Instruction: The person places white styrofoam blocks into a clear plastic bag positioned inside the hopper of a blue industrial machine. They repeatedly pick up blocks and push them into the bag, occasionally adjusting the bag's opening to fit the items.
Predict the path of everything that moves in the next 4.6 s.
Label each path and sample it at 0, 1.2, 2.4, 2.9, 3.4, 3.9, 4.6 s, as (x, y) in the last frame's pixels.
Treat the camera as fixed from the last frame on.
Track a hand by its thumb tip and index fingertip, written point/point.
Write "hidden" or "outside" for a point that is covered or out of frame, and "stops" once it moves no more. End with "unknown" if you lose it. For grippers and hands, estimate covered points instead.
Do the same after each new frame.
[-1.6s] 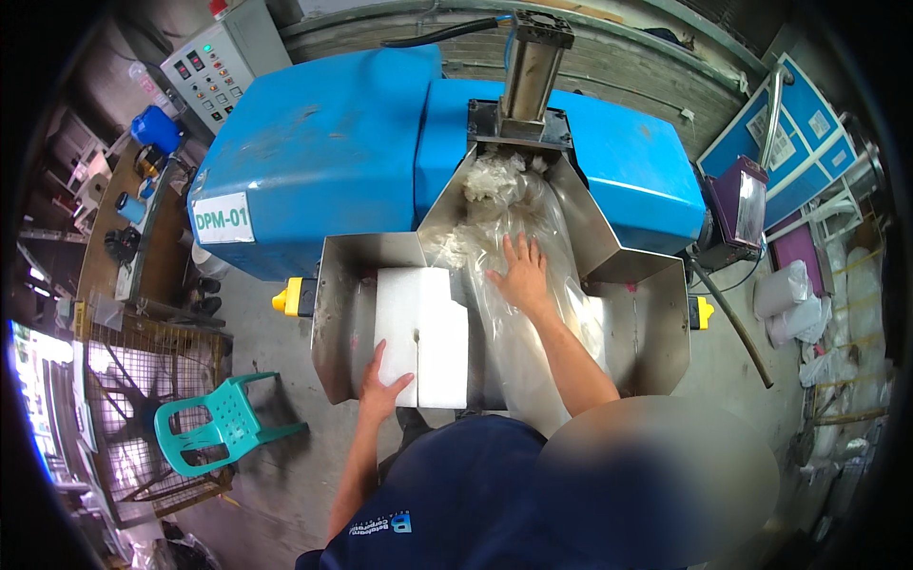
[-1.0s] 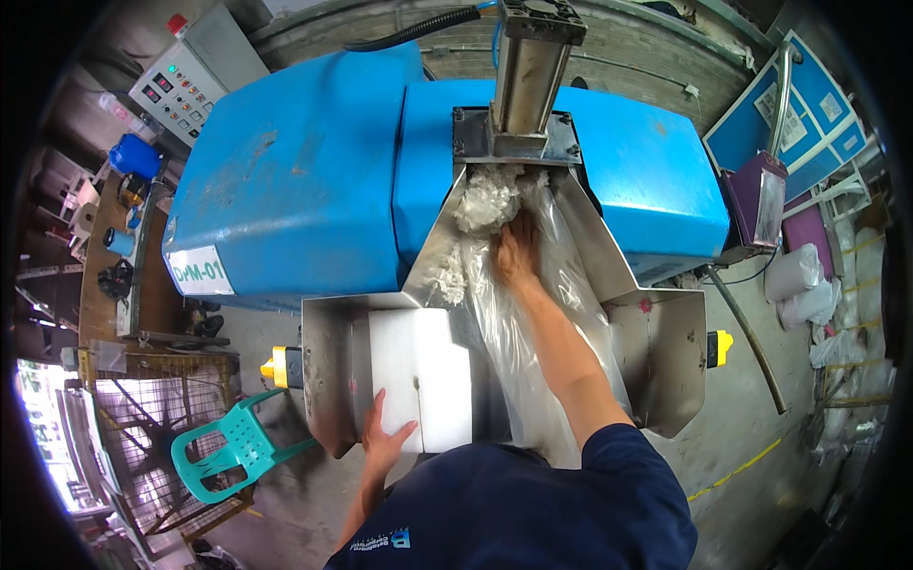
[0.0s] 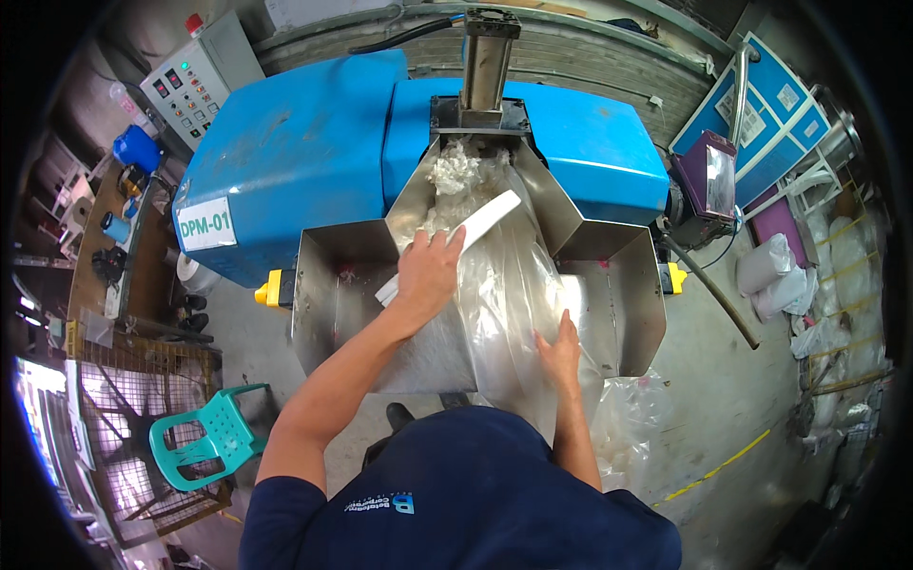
white foam block with a slit: (456, 242) (476, 231) (454, 215) (435, 248) (410, 275) (424, 325) (425, 325)
clear plastic bag: (514, 306) (515, 316) (497, 275) (495, 284) (508, 282) stops
left hand: (443, 261)/(460, 229) (493, 267)/(509, 240) (437, 264)/(443, 219) (420, 304)/(411, 255) (399, 332)/(377, 302) (393, 359)/(387, 357) (393, 358)/(388, 358)
right hand: (535, 333)/(569, 311) (511, 303)/(549, 278) (513, 279)/(548, 257) (507, 284)/(538, 263) (483, 319)/(514, 284) (481, 298)/(508, 265) (473, 261)/(498, 231)

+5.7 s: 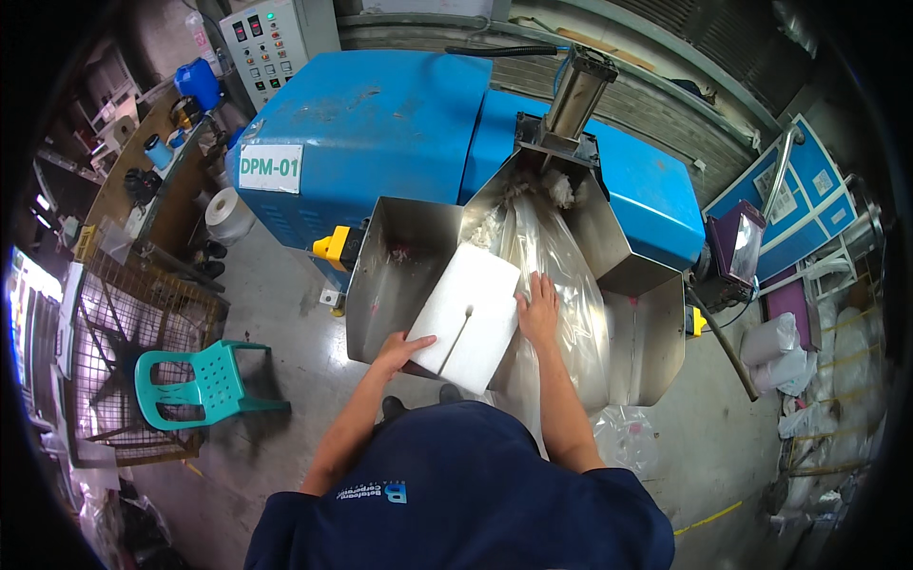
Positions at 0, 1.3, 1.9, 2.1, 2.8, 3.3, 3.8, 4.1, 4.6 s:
white foam block with a slit: (466, 316) (465, 316) (460, 319) (463, 320) (457, 326) (440, 314) (446, 314) (443, 315) (437, 321)
clear plastic bag: (558, 299) (562, 306) (557, 302) (558, 306) (547, 315) (549, 319) (549, 326) (541, 319) (547, 313)
left hand: (433, 338)/(421, 337) (429, 337)/(423, 338) (424, 343)/(417, 345) (426, 346)/(419, 347) (419, 347)/(413, 343) (405, 333)/(401, 332) (410, 334)/(405, 336) (407, 335)/(402, 337) (400, 341)/(395, 342)
right hand: (519, 296)/(537, 273) (521, 313)/(540, 290) (517, 269)/(535, 254) (518, 258)/(534, 243) (519, 244)/(538, 231) (506, 316)/(530, 290) (510, 338)/(538, 318) (511, 321)/(536, 304) (511, 300)/(532, 285)

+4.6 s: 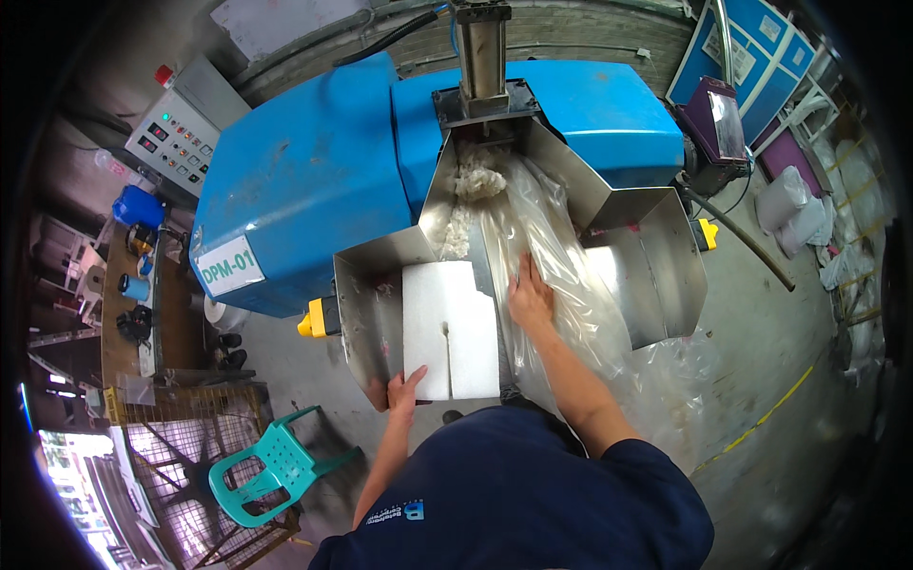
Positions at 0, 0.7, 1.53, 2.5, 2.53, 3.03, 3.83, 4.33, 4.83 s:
white foam block with a slit: (449, 331) (450, 332) (450, 323) (454, 322) (459, 321) (472, 315) (513, 233) (521, 240) (511, 226)
clear plastic bag: (552, 278) (560, 273) (566, 300) (537, 290) (542, 288) (539, 277) (552, 289) (566, 296) (555, 289)
left hand: (423, 367)/(420, 367) (427, 368)/(424, 369) (422, 357)/(420, 357) (433, 355)/(425, 356) (437, 354)/(431, 356) (459, 353)/(456, 357) (482, 290)/(482, 243) (535, 271)/(545, 225) (520, 254)/(532, 208)
right hand: (512, 280)/(527, 256) (510, 251)/(519, 229) (551, 316)/(563, 296) (561, 361)/(566, 347) (568, 353)/(573, 340) (555, 250)/(572, 237) (580, 318)/(583, 306) (583, 322)/(587, 313) (577, 308)/(580, 299)

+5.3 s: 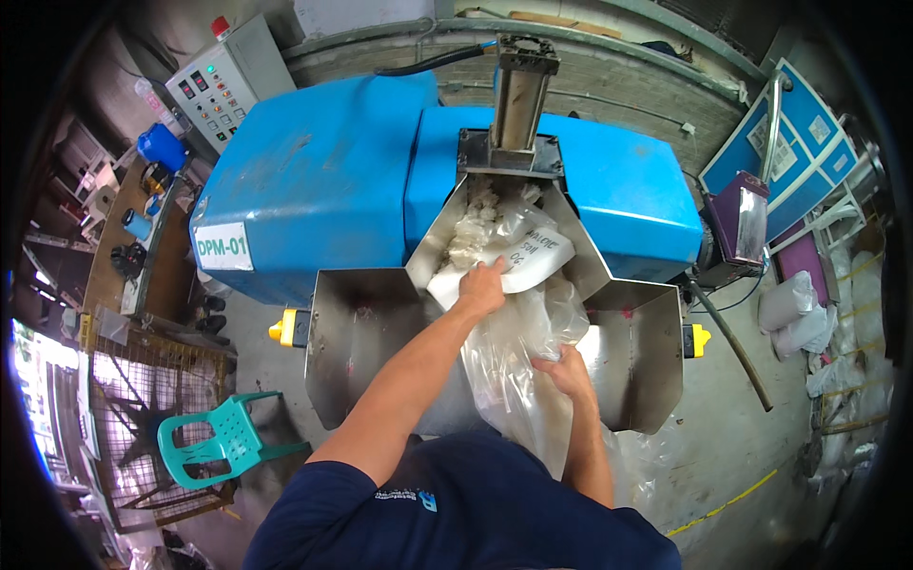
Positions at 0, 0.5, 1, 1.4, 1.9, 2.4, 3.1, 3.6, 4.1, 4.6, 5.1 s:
white foam block with a slit: (511, 265) (490, 261) (483, 254) (514, 230) (495, 238) (465, 248) (456, 302) (461, 264) (465, 264) (453, 268) (493, 306)
clear plastic bag: (522, 339) (525, 329) (521, 330) (521, 342) (522, 343) (511, 322) (527, 330) (522, 334) (520, 324) (530, 322) (518, 385)
left hand: (494, 292)/(503, 255) (477, 310)/(459, 274) (482, 287)/(455, 229) (514, 269)/(505, 228) (520, 252)/(514, 214) (473, 271)/(448, 214) (453, 333)/(444, 276) (467, 282)/(454, 229) (466, 243)/(463, 207) (466, 274)/(439, 219) (454, 298)/(469, 288)
right hand: (534, 362)/(539, 351) (533, 373)/(546, 357) (527, 373)/(543, 357) (527, 374)/(540, 361) (528, 372)/(540, 357) (536, 348)/(543, 333) (550, 364)/(556, 355) (535, 351)/(551, 312) (525, 353)/(545, 314) (537, 379)/(582, 331) (507, 380)/(514, 350)

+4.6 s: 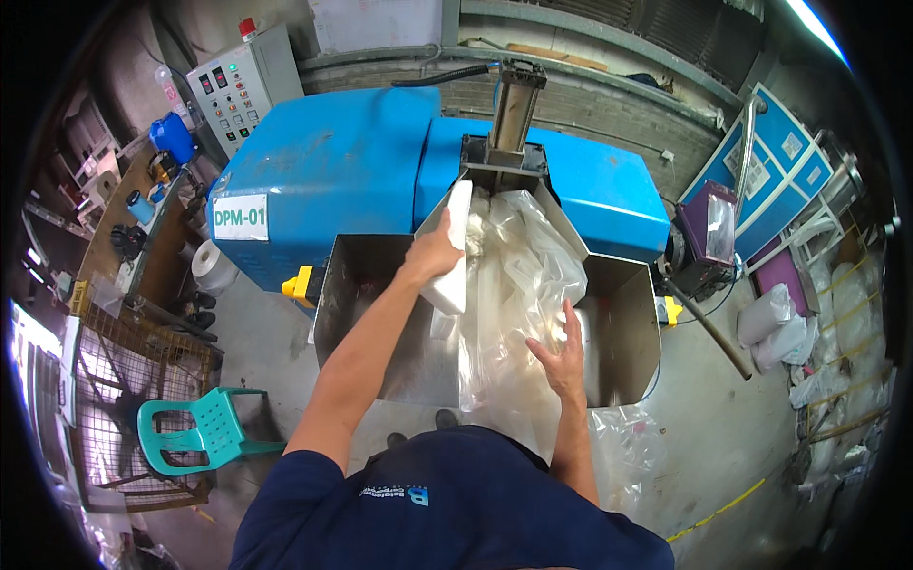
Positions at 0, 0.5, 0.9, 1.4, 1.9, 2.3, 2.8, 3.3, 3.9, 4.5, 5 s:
white foam block with a slit: (452, 248) (490, 265) (548, 287) (530, 263) (506, 269) (519, 284) (514, 263) (511, 257) (502, 248) (499, 235) (511, 251)
clear plastic bag: (519, 299) (525, 343) stops
left hand: (464, 253)/(442, 207) (459, 253)/(470, 253) (512, 279)/(517, 274) (495, 272)/(508, 272) (488, 269)/(489, 257) (496, 265)/(493, 272) (492, 243)/(481, 255) (496, 238)/(493, 251) (481, 231)/(481, 246) (492, 222)/(507, 229) (482, 240)/(488, 244)
right hand: (527, 341)/(566, 301) (499, 350)/(504, 327) (549, 349)/(552, 315) (521, 266)/(532, 249) (549, 267)/(528, 260) (539, 266)/(540, 258) (527, 239)/(536, 227) (530, 234)/(535, 233) (522, 224)/(523, 230) (515, 207)/(533, 211) (539, 234)/(534, 243)

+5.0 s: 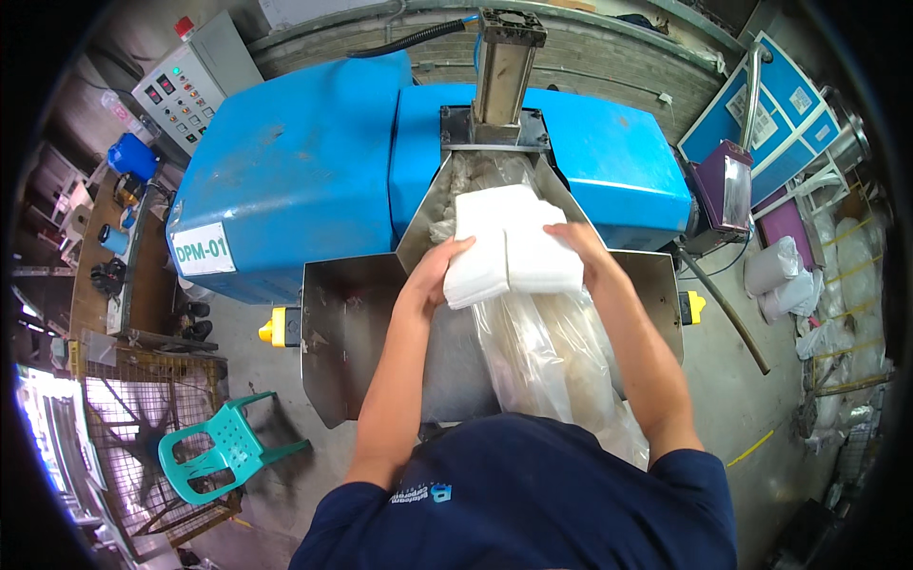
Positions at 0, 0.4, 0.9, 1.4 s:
white foam block with a slit: (509, 245) (490, 224) (492, 222) (498, 268)
left hand: (474, 237)/(482, 236) (458, 220)/(458, 214) (455, 210)/(456, 208) (463, 265)/(462, 244)
right hand: (541, 226)/(535, 232) (525, 216)/(519, 220) (519, 212)/(510, 212) (541, 260)/(528, 261)

